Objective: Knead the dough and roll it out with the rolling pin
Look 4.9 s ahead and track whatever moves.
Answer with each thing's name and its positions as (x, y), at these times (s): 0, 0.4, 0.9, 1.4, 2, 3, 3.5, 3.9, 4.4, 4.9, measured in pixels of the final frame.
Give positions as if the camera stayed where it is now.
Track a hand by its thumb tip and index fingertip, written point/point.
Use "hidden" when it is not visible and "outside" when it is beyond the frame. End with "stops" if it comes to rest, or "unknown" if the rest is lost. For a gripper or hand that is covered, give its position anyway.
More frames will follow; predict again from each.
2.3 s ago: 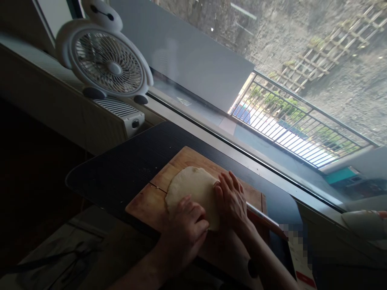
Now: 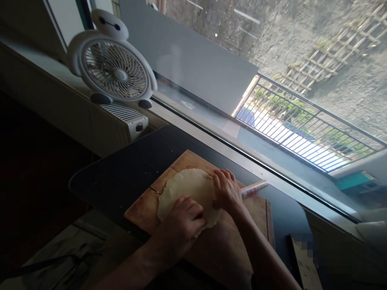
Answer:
pale flat round dough: (189, 193) (191, 194) (193, 201) (191, 198) (190, 199) (189, 198) (188, 196) stops
wooden rolling pin: (241, 193) (236, 182) (246, 200) (243, 195) (239, 192) (255, 227) (253, 228) (252, 225) (256, 218) (251, 205)
left hand: (202, 227)/(209, 224) (203, 226)/(209, 225) (212, 229)/(213, 230) (206, 232)/(210, 232) (205, 232)/(209, 231) (204, 225)/(208, 223) (204, 224)/(209, 222) (205, 223)/(209, 222) (204, 228)/(208, 224) (204, 227)/(209, 223)
right hand: (216, 178)/(213, 173) (213, 162)/(211, 161) (231, 198)/(225, 190) (227, 191)/(219, 187) (227, 190)/(223, 183) (223, 183)/(220, 187) (215, 192)/(216, 180) (214, 188)/(213, 178) (227, 183)/(225, 193) (221, 174)/(218, 173)

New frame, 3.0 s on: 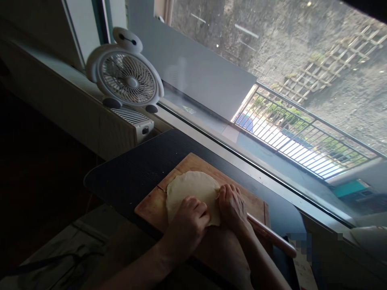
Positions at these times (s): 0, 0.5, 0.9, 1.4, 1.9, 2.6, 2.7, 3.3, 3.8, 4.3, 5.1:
wooden rolling pin: (254, 223) (252, 223) (251, 221) (255, 215) (250, 204) (248, 211) (249, 200) (253, 216) (250, 219) (249, 218) (249, 197)
left hand: (208, 220)/(211, 218) (208, 219)/(212, 217) (208, 218)/(213, 217) (208, 223)/(212, 219) (207, 222)/(212, 218) (208, 221)/(211, 219) (208, 221)/(212, 218) (207, 228)/(213, 224) (206, 228)/(211, 225) (205, 227)/(210, 225) (202, 229)/(211, 224)
right hand: (225, 183)/(222, 186) (218, 190)/(218, 180) (217, 187)/(215, 178) (229, 183)/(227, 192) (223, 175)/(220, 174) (217, 184)/(217, 175) (221, 172)/(220, 170) (226, 188)/(223, 194) (220, 203)/(218, 190) (221, 205)/(219, 191) (228, 171)/(225, 169)

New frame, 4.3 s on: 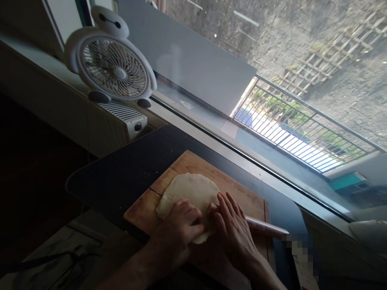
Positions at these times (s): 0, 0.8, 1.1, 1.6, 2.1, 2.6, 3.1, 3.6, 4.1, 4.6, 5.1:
pale flat round dough: (189, 200) (193, 201) (190, 201) (189, 200) (192, 200) (190, 189) (189, 183) (188, 179) (185, 186) (187, 190) (188, 190)
wooden rolling pin: (250, 222) (249, 198) (251, 220) (247, 209) (248, 201) (247, 195) (245, 195) (241, 189) (240, 194) (237, 189) (234, 181)
left hand: (202, 234)/(208, 232) (199, 236)/(208, 231) (202, 237)/(208, 232) (201, 236)/(208, 233) (199, 235)/(208, 232) (184, 214)/(193, 210) (199, 208)/(202, 209) (201, 199)/(203, 199) (199, 208)/(203, 208) (196, 219)/(203, 213) (196, 219)/(203, 214)
right hand: (219, 209)/(217, 193) (226, 171)/(224, 168) (221, 211)/(219, 193) (216, 194)/(216, 179) (220, 182)/(221, 173) (221, 171)/(219, 174) (221, 168)/(219, 170) (215, 167)/(213, 165) (218, 175)/(214, 170) (212, 168)/(211, 164) (212, 159)/(211, 157)

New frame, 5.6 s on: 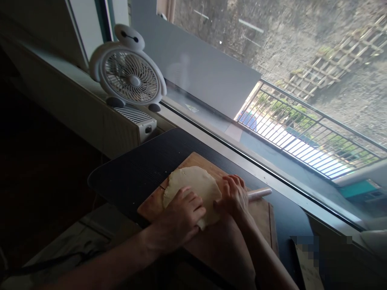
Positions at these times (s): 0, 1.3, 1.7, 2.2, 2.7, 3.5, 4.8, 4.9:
pale flat round dough: (193, 190) (193, 190) (196, 196) (195, 197) (195, 198) (195, 198) (193, 195) (190, 197)
wooden rolling pin: (246, 197) (233, 183) (236, 188) (239, 191) (240, 191) (256, 204) (245, 202) (247, 212)
left hand: (199, 222)/(204, 215) (205, 212)/(211, 213) (199, 222)/(205, 220) (199, 225)/(206, 220) (198, 226)/(207, 219) (201, 228)/(207, 222) (205, 221)/(212, 223) (199, 225)/(207, 228)
right hand: (226, 182)/(222, 178) (220, 168)/(216, 164) (219, 177)/(214, 171) (225, 185)/(219, 180) (224, 192)/(218, 186) (236, 182)/(233, 194) (223, 174)/(219, 172) (225, 187)/(220, 184)

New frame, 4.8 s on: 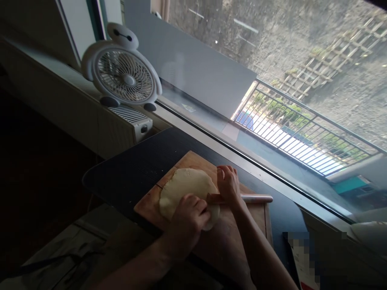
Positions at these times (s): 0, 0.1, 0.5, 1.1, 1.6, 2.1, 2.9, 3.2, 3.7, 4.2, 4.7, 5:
pale flat round dough: (189, 193) (187, 195) (185, 193) (181, 190) (185, 191) (183, 193) (183, 192) (185, 191) (186, 186) (194, 198) stops
wooden rolling pin: (241, 199) (243, 208) (227, 186) (230, 186) (251, 228) (242, 229) (244, 208) (244, 208) (246, 209) (254, 223) (263, 250) (260, 232)
left hand: (201, 218)/(209, 220) (195, 222)/(204, 224) (199, 223)/(204, 219) (199, 214)/(203, 214) (196, 226)/(202, 224) (202, 220)/(201, 222) (201, 220)/(199, 222) (201, 215)/(201, 217) (205, 209)/(204, 208) (203, 224)/(205, 224) (206, 228)/(211, 224) (206, 228)/(212, 225)
right hand: (219, 172)/(216, 171) (221, 185)/(216, 182) (215, 164)/(211, 165) (219, 168)/(216, 176) (221, 195)/(220, 204) (212, 192)/(211, 182) (217, 173)/(216, 169) (216, 175)/(215, 171) (221, 172)/(216, 171) (223, 193)/(222, 186) (233, 224)/(229, 211) (232, 198)/(230, 190)

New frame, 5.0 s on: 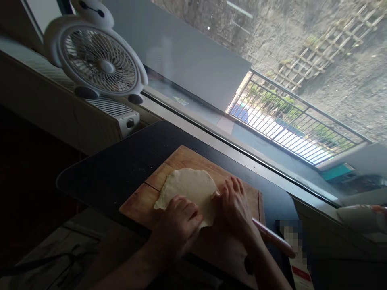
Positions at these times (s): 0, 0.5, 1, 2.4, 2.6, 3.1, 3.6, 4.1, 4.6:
pale flat round dough: (187, 194) (186, 194) (184, 184) (181, 181) (181, 181) (182, 180) (188, 192) (185, 190) (185, 191)
wooden rolling pin: (254, 223) (251, 221) (248, 212) (242, 203) (241, 189) (238, 182) (248, 204) (246, 206) (246, 207)
left hand: (199, 224)/(205, 220) (199, 224)/(205, 220) (181, 206)/(188, 205) (196, 206)/(197, 209) (196, 206)/(199, 208) (200, 201)/(203, 199) (196, 225)/(202, 226) stops
right hand: (225, 192)/(224, 184) (221, 190)/(220, 181) (220, 176)/(216, 181) (211, 189)/(212, 176) (214, 166)/(214, 162) (215, 163)/(213, 168) (224, 180)/(220, 188) (219, 195)/(213, 189) (221, 199)/(215, 192)

